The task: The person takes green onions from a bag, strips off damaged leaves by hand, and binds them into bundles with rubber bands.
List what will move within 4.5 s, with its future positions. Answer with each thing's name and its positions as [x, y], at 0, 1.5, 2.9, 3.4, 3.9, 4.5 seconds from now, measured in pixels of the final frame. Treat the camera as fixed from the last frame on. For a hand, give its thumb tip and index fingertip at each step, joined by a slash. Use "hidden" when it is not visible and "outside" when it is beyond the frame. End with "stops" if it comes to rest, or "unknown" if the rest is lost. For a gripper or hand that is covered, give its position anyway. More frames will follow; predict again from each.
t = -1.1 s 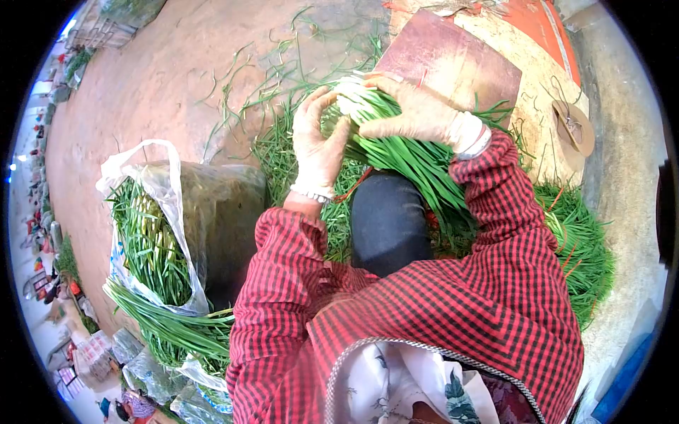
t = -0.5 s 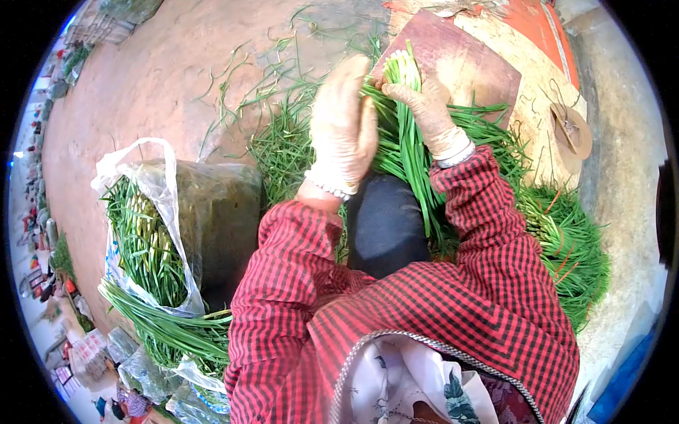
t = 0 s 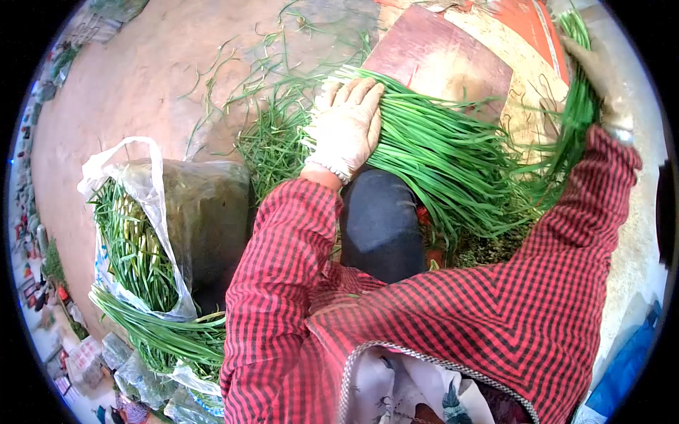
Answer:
large bunch of green onions: [422, 136] [394, 132] [397, 141] [397, 138] [396, 138] [420, 123]
small handful of green onions: [578, 101] [478, 84] [478, 84] [478, 84] [478, 84] hidden
red rubber band: hidden [350, 169] [385, 131] [381, 126] [382, 129] [384, 142]
left hand: [376, 110]/[381, 87] [346, 172]/[349, 166] [378, 145]/[384, 150] [379, 140]/[383, 145] [377, 130]/[381, 134] [296, 79]/[305, 65]
right hand: [555, 34]/[557, 24] [394, 74]/[397, 70] [384, 123]/[380, 113] [383, 122]/[376, 113] [377, 116]/[373, 110] [410, 83]/[407, 80]

